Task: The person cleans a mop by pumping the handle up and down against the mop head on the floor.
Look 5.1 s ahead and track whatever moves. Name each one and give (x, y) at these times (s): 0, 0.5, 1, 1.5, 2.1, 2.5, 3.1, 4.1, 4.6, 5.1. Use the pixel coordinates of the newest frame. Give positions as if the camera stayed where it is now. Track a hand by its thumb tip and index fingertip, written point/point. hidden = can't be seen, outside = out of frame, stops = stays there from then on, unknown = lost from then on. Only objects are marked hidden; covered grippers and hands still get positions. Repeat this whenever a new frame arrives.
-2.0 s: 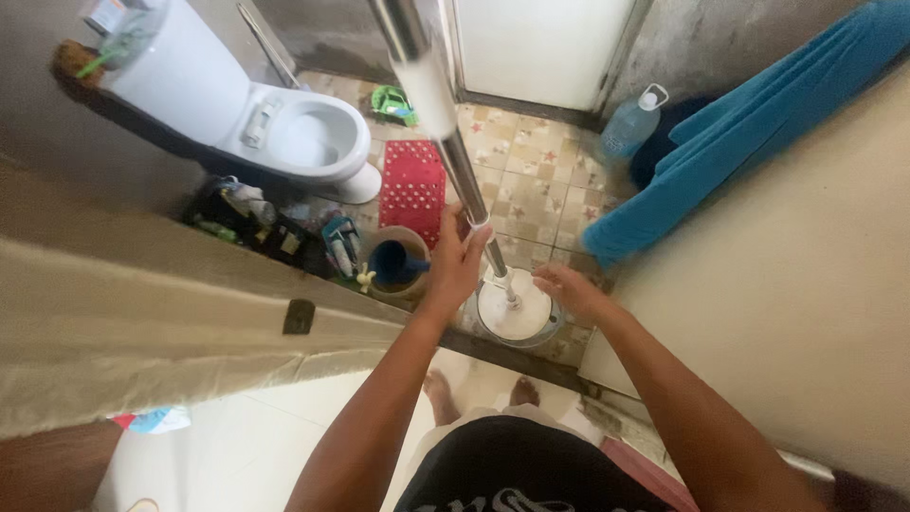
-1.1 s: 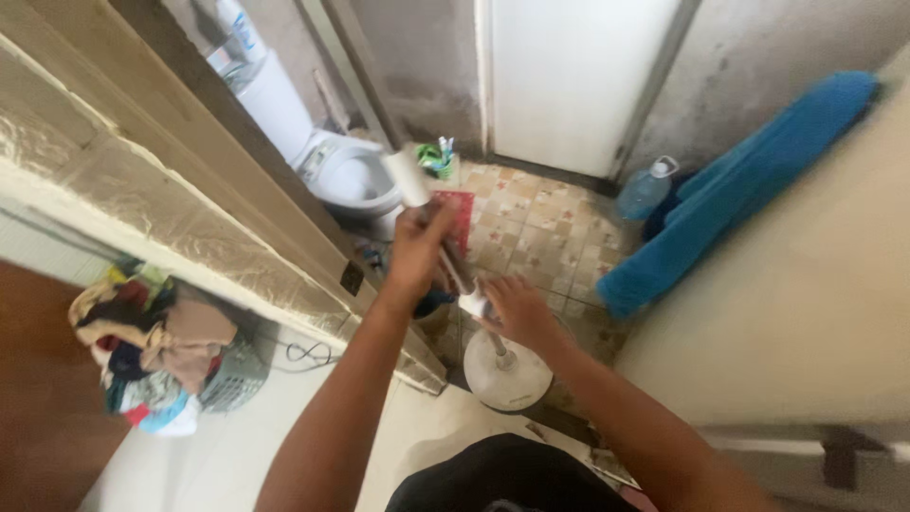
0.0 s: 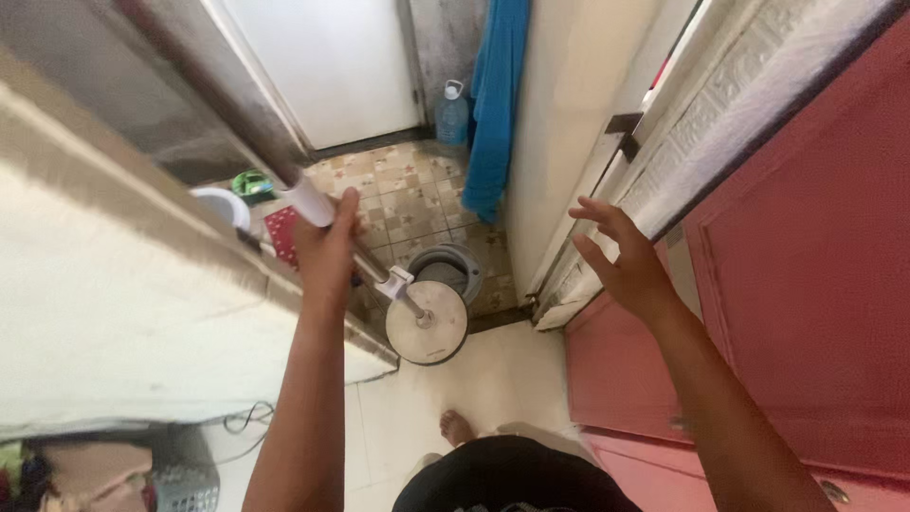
spin mop with round white head: (364, 263) (340, 355) (297, 511) outside outside outside outside outside outside outside
left hand: (351, 197)/(348, 215) (375, 341)/(373, 360) (256, 507)/(267, 503) outside outside outside outside outside outside outside
right hand: (575, 236)/(580, 199) (459, 374)/(445, 340) outside/(332, 485) outside outside outside outside/(430, 505) outside outside outside

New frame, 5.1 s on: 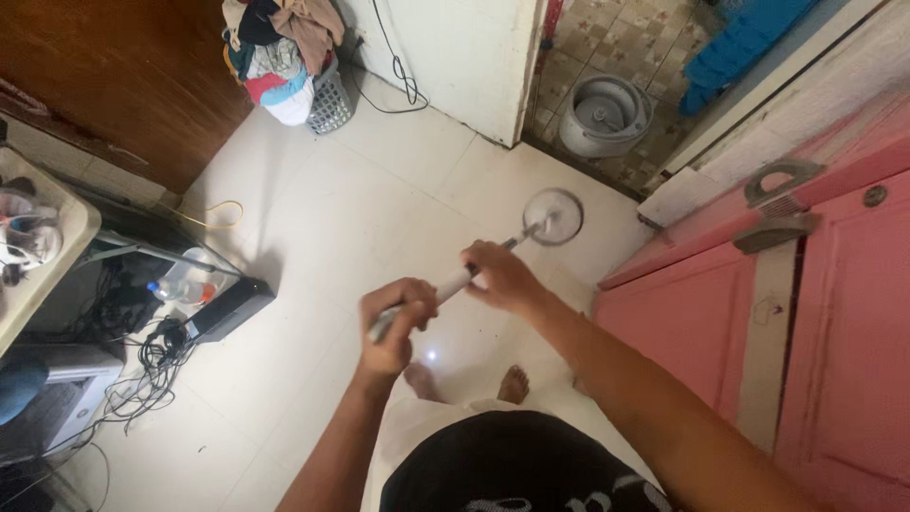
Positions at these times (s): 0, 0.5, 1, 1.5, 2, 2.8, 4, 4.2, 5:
spin mop with round white head: (464, 277) (534, 269) (546, 273) (556, 270) (570, 283) (467, 312) (491, 344) (477, 351) (487, 354)
left hand: (418, 308)/(417, 326) (524, 306)/(521, 315) (547, 304)/(541, 311) (553, 300)/(554, 307) (574, 326)/(569, 325) (427, 347)/(423, 353) (460, 393)/(457, 393) (440, 402)/(439, 402) (453, 407)/(452, 405)
right hand: (467, 286)/(468, 268) (533, 276)/(530, 250) (534, 285)/(537, 264) (552, 278)/(553, 261) (563, 285)/(563, 263) (472, 317)/(476, 297) (504, 335)/(509, 311) (495, 352)/(495, 322) (502, 347)/(507, 320)

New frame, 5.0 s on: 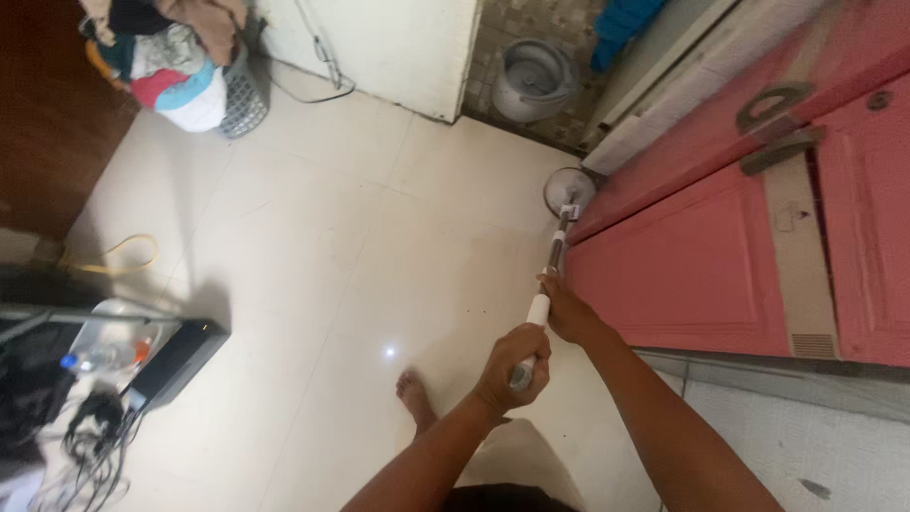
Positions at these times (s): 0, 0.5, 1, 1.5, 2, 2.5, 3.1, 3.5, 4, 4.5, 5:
spin mop with round white head: (540, 304) (564, 307) (544, 320) (579, 366) (557, 460) outside outside (672, 442) (711, 332) (762, 360) (705, 336)
left hand: (537, 357)/(536, 355) (593, 356)/(584, 363) (550, 386)/(550, 399) (617, 457)/(611, 469) outside outside outside outside (786, 411)/(787, 415) (894, 445)/(857, 450) (803, 411)/(800, 411)
right hand: (541, 301)/(539, 273) (555, 314)/(537, 287) (525, 321)/(521, 298) (547, 353)/(548, 334) (521, 419)/(526, 405) outside/(556, 494) (591, 476)/(573, 459) (640, 401)/(631, 398) (672, 308)/(669, 306) (688, 345)/(693, 335) (656, 316)/(646, 304)

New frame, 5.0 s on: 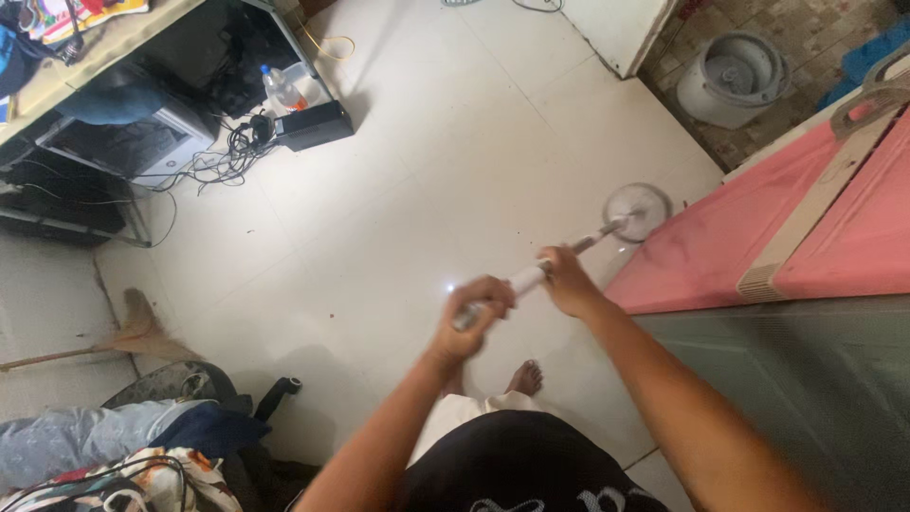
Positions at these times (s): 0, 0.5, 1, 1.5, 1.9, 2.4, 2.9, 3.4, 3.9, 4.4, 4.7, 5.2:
spin mop with round white head: (532, 276) (494, 247) (426, 199) (436, 203) (497, 158) (530, 97) (527, 88) (537, 100) (529, 95) (517, 107) (521, 116) (503, 109)
left hand: (496, 306)/(499, 312) (452, 279)/(453, 276) (377, 209)/(375, 214) (385, 220)/(380, 220) (453, 163)/(451, 164) (503, 73)/(500, 79) (496, 70)/(499, 79) (502, 83)/(502, 95) (491, 80)/(493, 92) (480, 98)/(483, 106) (490, 107)/(492, 113) (470, 98)/(473, 111)
right hand: (543, 276)/(541, 258) (516, 253)/(512, 230) (450, 224)/(445, 200) (466, 222)/(460, 200) (521, 184)/(512, 162) (550, 139)/(540, 119) (538, 115)/(535, 109) (554, 122)/(552, 120) (549, 120)/(545, 117) (532, 133)/(530, 126) (532, 139)/(529, 116) (519, 137)/(515, 125)

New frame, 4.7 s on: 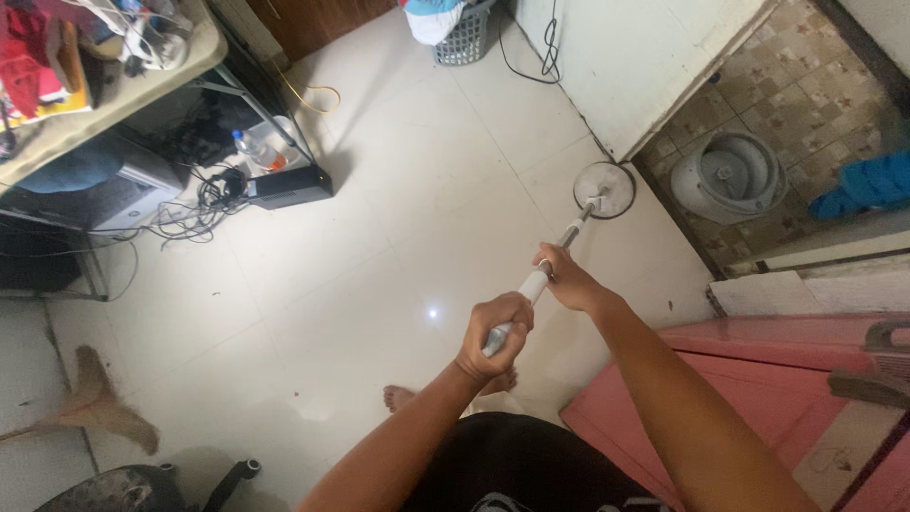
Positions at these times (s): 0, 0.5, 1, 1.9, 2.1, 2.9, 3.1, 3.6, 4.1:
spin mop with round white head: (537, 280) (520, 273) (487, 259) (434, 228) (441, 235) (458, 199) (465, 202) (476, 191) (478, 175)
left hand: (517, 325)/(519, 329) (496, 316)/(498, 326) (455, 292)/(452, 309) (391, 259)/(387, 259) (406, 269)/(400, 267) (417, 220)/(421, 225) (441, 227)/(437, 228) (453, 216)/(453, 220) (455, 200)/(455, 202)
right hand: (541, 272)/(538, 247) (527, 269)/(523, 256) (492, 259)/(492, 249) (450, 246)/(454, 225) (455, 243)/(459, 226) (469, 217)/(467, 199) (477, 221)/(471, 206) (486, 210)/(481, 194) (483, 188)/(483, 168)

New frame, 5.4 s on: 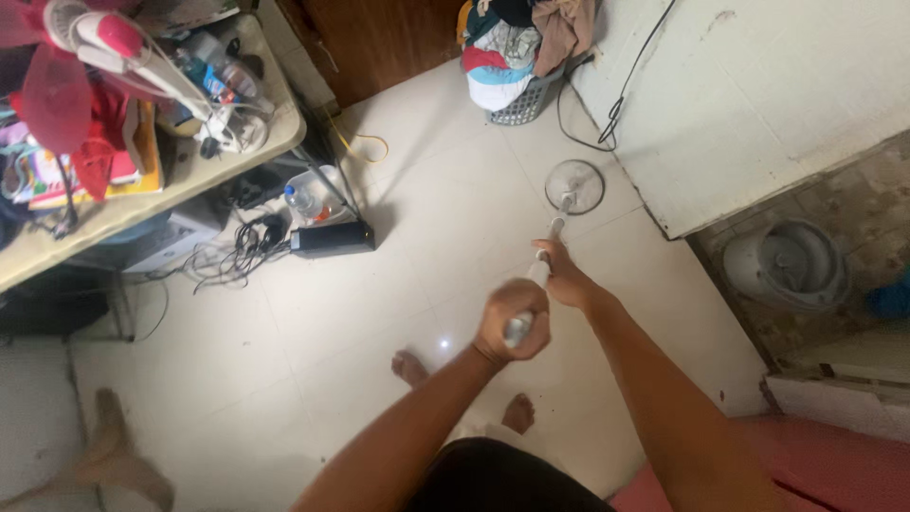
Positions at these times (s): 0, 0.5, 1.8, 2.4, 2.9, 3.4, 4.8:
spin mop with round white head: (539, 270) (506, 244) (509, 191) (467, 197) (455, 214) (392, 196) (407, 134)
left hand: (538, 317)/(535, 319) (486, 273)/(486, 275) (464, 190)/(477, 195) (431, 192)/(431, 207) (432, 240)/(434, 245) (375, 225)/(377, 227) (394, 153)/(400, 150)
right hand: (537, 266)/(537, 242) (508, 263)/(512, 233) (512, 206)/(516, 192) (473, 212)/(473, 198) (467, 215)/(461, 206) (405, 201)/(397, 189) (421, 160)/(413, 133)

